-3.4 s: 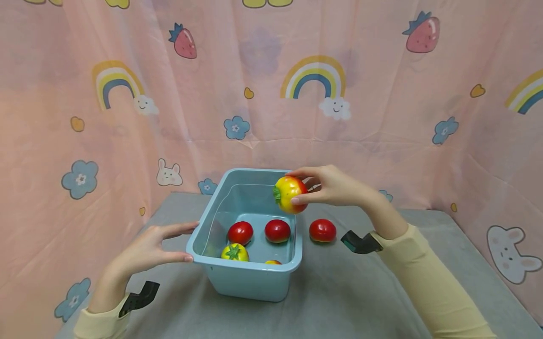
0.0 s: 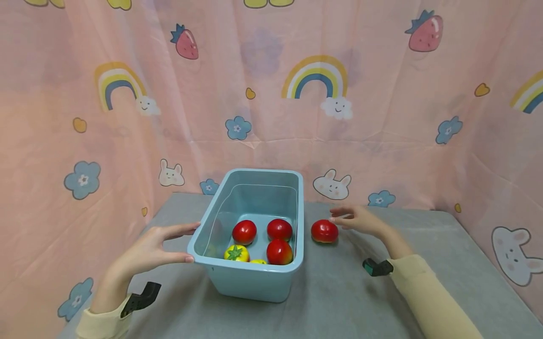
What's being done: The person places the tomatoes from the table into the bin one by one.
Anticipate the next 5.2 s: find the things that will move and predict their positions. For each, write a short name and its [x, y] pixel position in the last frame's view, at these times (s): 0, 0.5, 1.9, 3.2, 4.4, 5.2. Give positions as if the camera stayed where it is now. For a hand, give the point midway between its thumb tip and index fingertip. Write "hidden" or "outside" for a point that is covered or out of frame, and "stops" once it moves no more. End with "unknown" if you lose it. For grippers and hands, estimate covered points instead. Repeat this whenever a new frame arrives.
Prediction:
red tomato with yellow top: [325, 232] [325, 232] [325, 232] [326, 229] [324, 215] [325, 201]
right hand: [337, 216] [335, 221] [335, 227] [337, 226] [334, 213] [337, 200]

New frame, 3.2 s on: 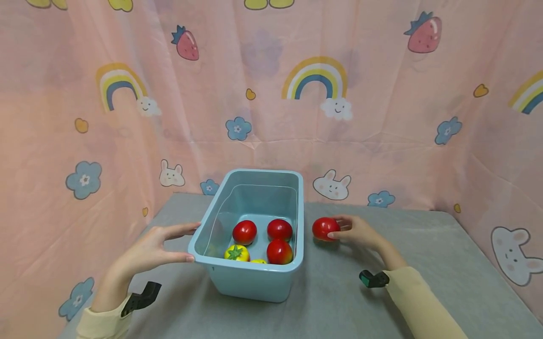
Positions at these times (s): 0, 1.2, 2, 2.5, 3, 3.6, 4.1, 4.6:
red tomato with yellow top: [326, 229] [323, 215] [325, 201] [316, 193] [303, 191] [287, 192] [273, 193] [255, 242]
right hand: [337, 226] [334, 213] [337, 200] [329, 191] [315, 190] [299, 189] [286, 190] [282, 191]

